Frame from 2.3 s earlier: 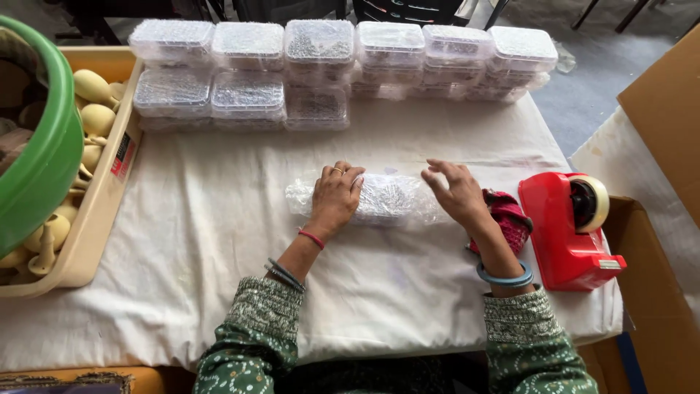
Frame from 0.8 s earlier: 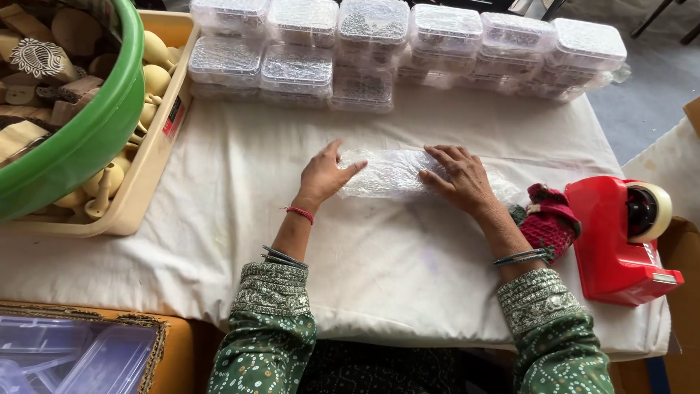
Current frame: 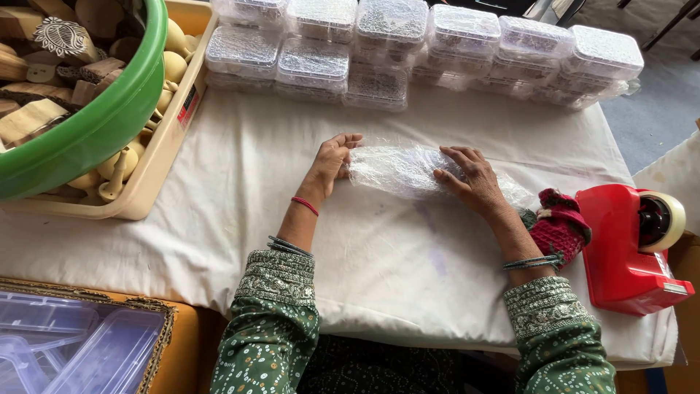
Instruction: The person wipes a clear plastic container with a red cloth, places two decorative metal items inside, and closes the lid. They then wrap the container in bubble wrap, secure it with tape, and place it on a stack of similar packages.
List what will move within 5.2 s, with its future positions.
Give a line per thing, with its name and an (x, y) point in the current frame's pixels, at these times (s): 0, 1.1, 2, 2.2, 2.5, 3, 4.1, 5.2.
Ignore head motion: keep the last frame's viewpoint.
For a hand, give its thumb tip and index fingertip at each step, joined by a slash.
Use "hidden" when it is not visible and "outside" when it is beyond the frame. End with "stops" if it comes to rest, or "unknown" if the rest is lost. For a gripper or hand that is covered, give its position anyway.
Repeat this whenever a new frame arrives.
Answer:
left hand: (347, 158)/(362, 138) (412, 181)/(409, 146) (369, 156)/(366, 145) (413, 177)/(416, 154) (416, 188)/(414, 159) (449, 198)/(442, 156) (435, 188)/(441, 156) (434, 188)/(439, 157)
right hand: (435, 173)/(442, 148) (433, 176)/(440, 152) (433, 176)/(441, 151) (434, 175)/(442, 151) (443, 169)/(441, 150) (470, 159)/(467, 138) (506, 157)/(504, 158) (520, 172)/(516, 167)

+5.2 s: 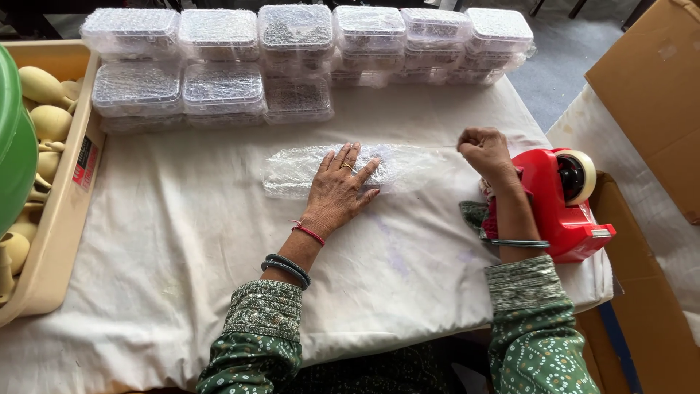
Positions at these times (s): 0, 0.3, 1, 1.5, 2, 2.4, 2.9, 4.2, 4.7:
clear plastic container in bubble wrap: (350, 171) (352, 170) (352, 171) (350, 171) (352, 169) (352, 170) (354, 169) (362, 167) (364, 166)
left hand: (380, 190)/(378, 159) (379, 192)/(378, 159) (383, 192)/(380, 160) (383, 192)/(379, 159) (383, 193)/(379, 160) (384, 192)/(380, 159) (382, 189)/(378, 156) (320, 174)/(317, 169) (320, 180)/(314, 178)
right hand: (455, 156)/(450, 152) (434, 151)/(435, 146) (409, 159)/(404, 140) (405, 159)/(400, 147) (398, 157)/(399, 152) (402, 189)/(402, 177) (403, 172)/(404, 156) (357, 179)/(358, 150) (358, 180)/(355, 152)

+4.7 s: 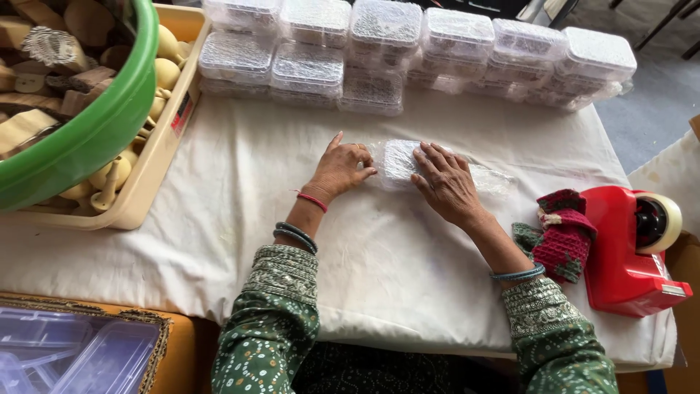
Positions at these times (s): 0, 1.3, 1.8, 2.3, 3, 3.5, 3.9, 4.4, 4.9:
left hand: (376, 171)/(371, 168) (372, 152)/(360, 137) (353, 155)/(363, 148) (365, 154)/(370, 147) (369, 149)/(368, 140) (391, 141)/(380, 111) (408, 158)/(392, 107) (372, 140)/(380, 127) (410, 166)/(408, 142)
right hand: (414, 177)/(416, 150) (376, 180)/(379, 160) (377, 175)/(377, 156) (380, 168)/(384, 149) (400, 159)/(401, 135) (405, 168)/(409, 135) (409, 162)/(415, 130) (427, 156)/(421, 152) (443, 149)/(436, 143)

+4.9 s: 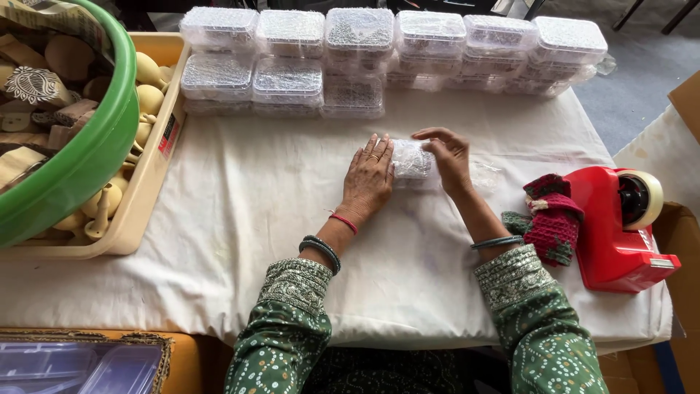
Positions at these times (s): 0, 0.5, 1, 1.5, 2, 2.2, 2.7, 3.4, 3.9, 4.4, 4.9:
left hand: (393, 166)/(390, 142) (401, 166)/(395, 139) (409, 164)/(402, 138) (416, 170)/(419, 138) (427, 176)/(436, 153) (427, 175)/(434, 152) (429, 176)/(436, 153) (421, 169)/(420, 137) (398, 160)/(403, 135) (405, 164)/(398, 129) (403, 162)/(406, 148)
right hand: (423, 146)/(416, 141) (406, 156)/(404, 148) (408, 162)/(406, 148) (459, 150)/(459, 133) (449, 161)/(461, 153) (456, 165)/(467, 147) (473, 152)/(474, 144) (450, 141)/(453, 136) (453, 142)/(444, 136) (422, 156)/(425, 142) (448, 140)/(444, 128)

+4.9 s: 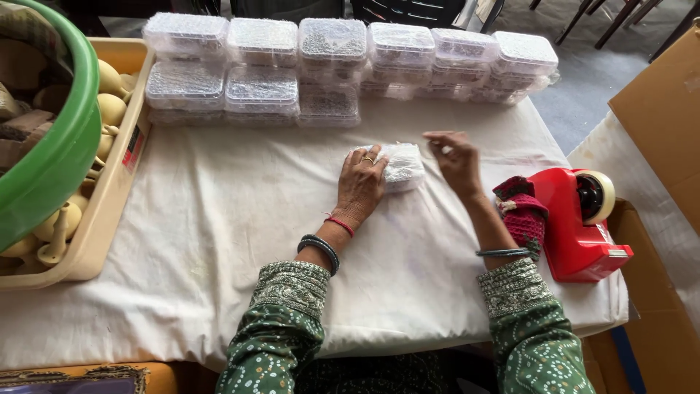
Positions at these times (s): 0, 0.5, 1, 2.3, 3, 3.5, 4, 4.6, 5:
left hand: (381, 170)/(384, 156) (383, 172)/(387, 155) (385, 171)/(388, 159) (384, 169)/(377, 153) (382, 170)/(382, 154) (383, 170)/(384, 157) (383, 171)/(382, 158) (378, 170)/(353, 142) (366, 179)/(356, 153)
right hand: (425, 147)/(420, 136) (403, 156)/(402, 141) (401, 151)/(392, 142) (394, 160)/(390, 151) (419, 155)/(415, 139) (390, 156)/(386, 145) (396, 169)/(392, 151) (397, 170)/(392, 154) (393, 185)/(390, 168)

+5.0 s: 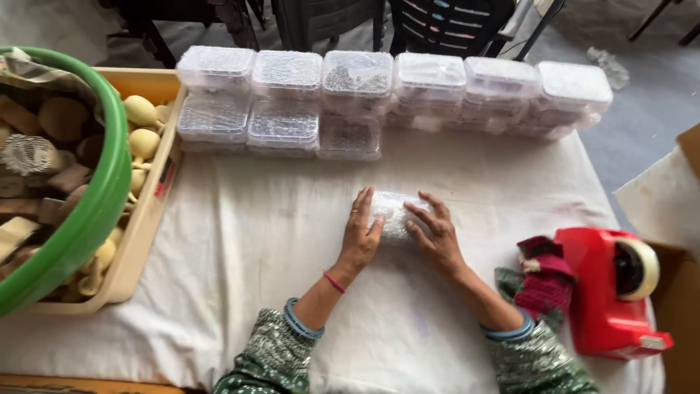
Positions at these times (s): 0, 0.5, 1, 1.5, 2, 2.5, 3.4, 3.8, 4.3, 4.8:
strip of clear tape: hidden hidden hidden hidden (669, 300) (674, 356) (518, 298) (402, 207) stops
left hand: (381, 216)/(373, 187) (396, 224)/(394, 208) (382, 215)/(387, 207) (396, 224)/(397, 211) (396, 228)/(396, 215) (395, 228)/(395, 215) (397, 227)/(395, 214) (402, 228)/(399, 214) stops
right hand: (408, 225)/(407, 206) (411, 222)/(409, 200) (570, 323)/(571, 303) (679, 323)/(666, 315) (682, 321)/(674, 318) (673, 363)/(667, 360) (520, 319)/(519, 304) (400, 204)/(411, 209) (398, 206)/(407, 205) (397, 210)/(413, 203)

